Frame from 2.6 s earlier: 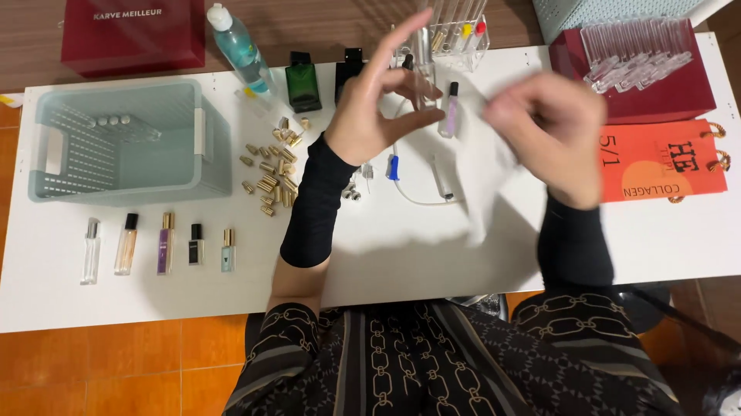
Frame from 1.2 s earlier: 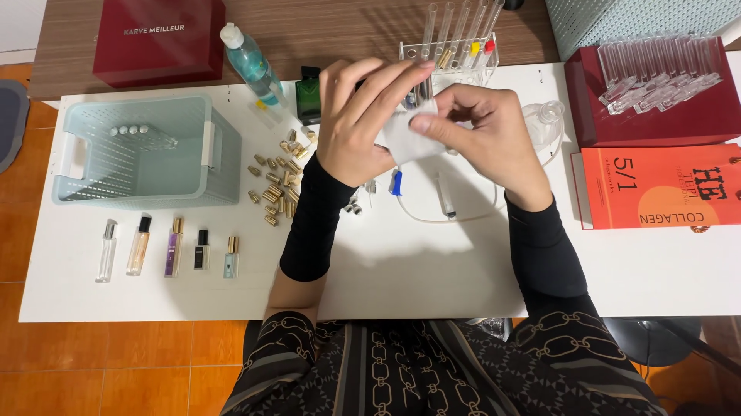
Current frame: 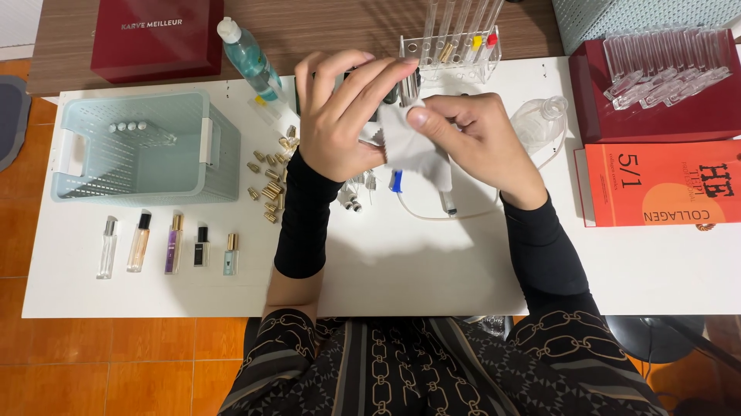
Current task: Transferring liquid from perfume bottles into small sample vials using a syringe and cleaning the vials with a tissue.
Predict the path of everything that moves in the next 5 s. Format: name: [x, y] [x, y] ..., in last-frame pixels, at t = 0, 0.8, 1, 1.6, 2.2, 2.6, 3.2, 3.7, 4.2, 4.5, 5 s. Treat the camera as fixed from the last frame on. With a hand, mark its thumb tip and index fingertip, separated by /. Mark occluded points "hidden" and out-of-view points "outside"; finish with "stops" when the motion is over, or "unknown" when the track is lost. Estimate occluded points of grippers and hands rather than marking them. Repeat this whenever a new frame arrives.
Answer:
white cleaning cloth: [415, 144] [411, 146] [398, 134] [412, 148] [405, 133] [417, 135] [407, 128] [421, 143] [418, 151] [416, 136] [416, 141]
left hand: [391, 121]/[405, 64] [404, 128]/[401, 60] [378, 115]/[400, 61] [389, 119]/[407, 64] [410, 126]/[398, 57] [409, 128]/[398, 58] [413, 130]/[407, 66] [404, 135]/[410, 69] [403, 123]/[410, 68] [419, 137]/[408, 63] [411, 133]/[413, 73]
right hand: [414, 121]/[418, 131] [419, 126]/[419, 126] [400, 134]/[407, 104] [412, 114]/[420, 113] [404, 126]/[415, 107] [408, 120]/[412, 113] [407, 127]/[417, 121] [413, 113]/[424, 122] [424, 115]/[436, 134] [412, 134]/[410, 117] [407, 142]/[420, 125]

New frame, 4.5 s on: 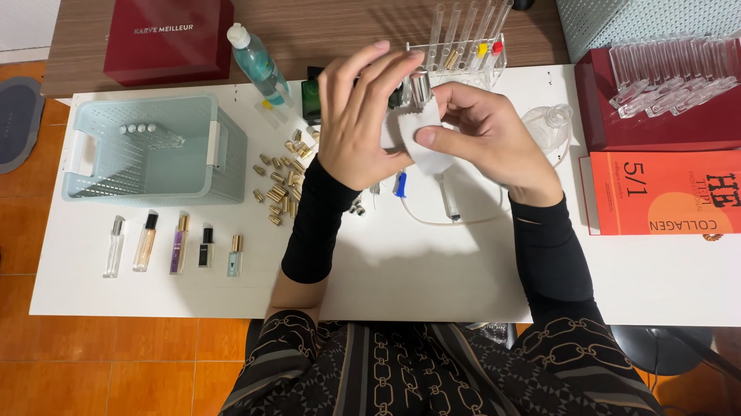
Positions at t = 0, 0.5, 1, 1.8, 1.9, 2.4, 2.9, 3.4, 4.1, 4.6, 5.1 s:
clear glass vial with silver cap: [418, 95] [422, 101] [422, 94] [418, 89] [415, 94] [415, 99] [413, 110] [411, 121] [419, 127] [423, 138] [422, 130]
white cleaning cloth: [424, 136] [424, 142] [413, 128] [430, 146] [420, 136] [427, 143] [421, 149] [441, 117] [411, 137] [418, 137] [417, 147]
left hand: [426, 138]/[418, 64] [419, 134]/[423, 74] [422, 132]/[422, 71] [414, 128]/[416, 68] [421, 128]/[415, 66] [434, 150]/[419, 83] [412, 153]/[416, 96] [432, 148]/[403, 84] [430, 157]/[416, 95] [438, 162]/[424, 103] [436, 163]/[426, 102]
right hand: [421, 135]/[419, 117] [415, 142]/[428, 126] [410, 133]/[434, 128] [423, 128]/[431, 134] [416, 135]/[415, 119] [436, 121]/[407, 118] [420, 130]/[427, 145] [448, 108]/[427, 117] [422, 137]/[412, 127] [431, 139]/[422, 144] [421, 157]/[420, 137]

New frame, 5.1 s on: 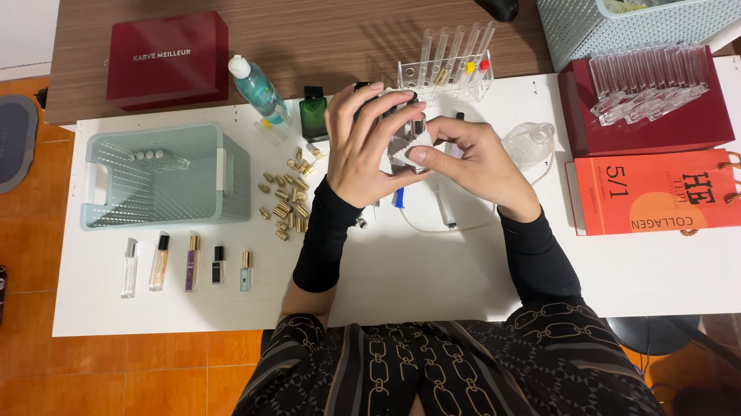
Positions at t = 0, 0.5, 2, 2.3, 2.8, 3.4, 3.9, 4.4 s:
clear glass vial with silver cap: [416, 134] [410, 123] [406, 114] [413, 124] [411, 121] [412, 127] [424, 174] [430, 182]
white cleaning cloth: [411, 150] [413, 148] [410, 143] [409, 153] [412, 150] [414, 151] [416, 161] [419, 170]
left hand: [430, 165]/[418, 108] [429, 155]/[414, 98] [431, 148]/[409, 90] [431, 160]/[416, 102] [416, 149]/[414, 101] [431, 165]/[419, 109] [443, 192]/[434, 119] [448, 188]/[435, 128]
right hand: [416, 160]/[414, 141] [420, 164]/[417, 115] [431, 139]/[420, 114] [421, 147]/[416, 146] [412, 149]/[419, 153] [420, 147]/[431, 161] [428, 138]/[412, 141] [427, 148]/[411, 147]

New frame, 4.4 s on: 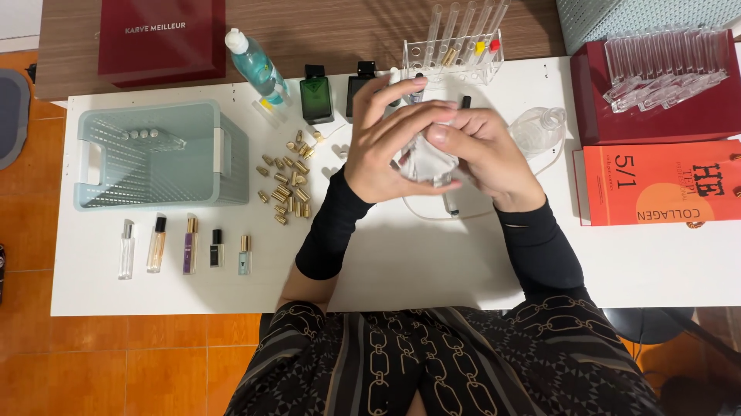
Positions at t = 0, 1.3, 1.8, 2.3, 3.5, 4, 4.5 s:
clear glass vial with silver cap: [440, 169] [436, 144] [440, 161] [442, 167] [438, 167] hidden hidden
white cleaning cloth: [428, 156] [430, 139] [435, 144] [437, 146] [432, 144] [432, 142] [436, 139]
left hand: [458, 176]/[449, 111] [445, 156]/[441, 102] [457, 184]/[445, 108] [455, 187]/[442, 95] [453, 181]/[436, 94] stops
right hand: [438, 133]/[421, 131] [436, 124]/[446, 138] [435, 128]/[422, 128] [437, 129]/[416, 127] [436, 125]/[420, 126] [437, 124]/[422, 122] [444, 120]/[426, 116]

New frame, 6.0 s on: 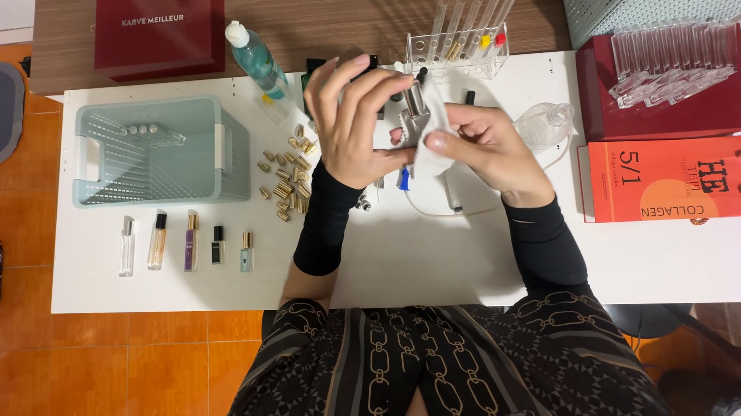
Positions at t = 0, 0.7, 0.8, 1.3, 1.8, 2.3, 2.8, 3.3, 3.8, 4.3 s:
clear glass vial with silver cap: [416, 111] [417, 99] [416, 101] [413, 104] [423, 108] [425, 104] [422, 103] [419, 101] [416, 100] [437, 128]
white cleaning cloth: [432, 136] [432, 129] [433, 124] [428, 129] [425, 147] [423, 154] [429, 149] [435, 160] [416, 137] [431, 151]
left hand: [427, 132]/[407, 80] [427, 135]/[415, 69] [419, 130]/[418, 72] [420, 131]/[415, 73] [431, 135]/[419, 80] [437, 134]/[424, 83] [433, 142]/[432, 88] [441, 157]/[437, 94] [408, 138]/[421, 80] [453, 185]/[443, 100]
right hand: [430, 140]/[415, 129] [428, 132]/[420, 122] [425, 139]/[420, 122] [428, 134]/[422, 102] [428, 127]/[423, 126] [429, 121]/[421, 122] [429, 114]/[421, 119] [438, 107]/[436, 137] [426, 111]/[427, 100] [457, 111]/[435, 126]

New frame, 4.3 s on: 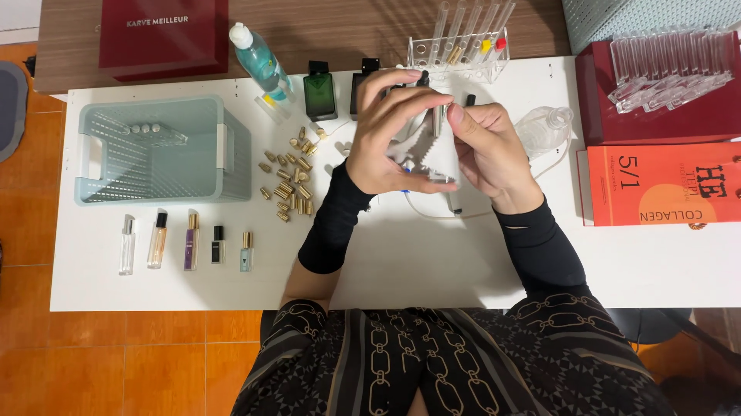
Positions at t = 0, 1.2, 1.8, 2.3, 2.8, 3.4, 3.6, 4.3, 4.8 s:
clear glass vial with silver cap: [439, 127] [435, 112] [423, 96] [493, 142] [468, 223] hidden hidden hidden hidden
white cleaning cloth: [433, 150] [442, 140] [426, 133] [482, 164] [476, 211] [463, 231] [467, 231] [475, 228] [480, 225]
left hand: [455, 184]/[445, 99] [451, 168]/[444, 89] [429, 118]/[420, 67] [487, 159]/[495, 112] [465, 237]/[470, 218] unknown
right hand: [459, 111]/[437, 125] [459, 101]/[431, 110] [431, 123]/[419, 116] [505, 156]/[488, 140] [494, 186]/[475, 195] [480, 209]/[472, 228] [483, 208]/[476, 228] [494, 205]/[484, 223] [496, 204]/[490, 227]

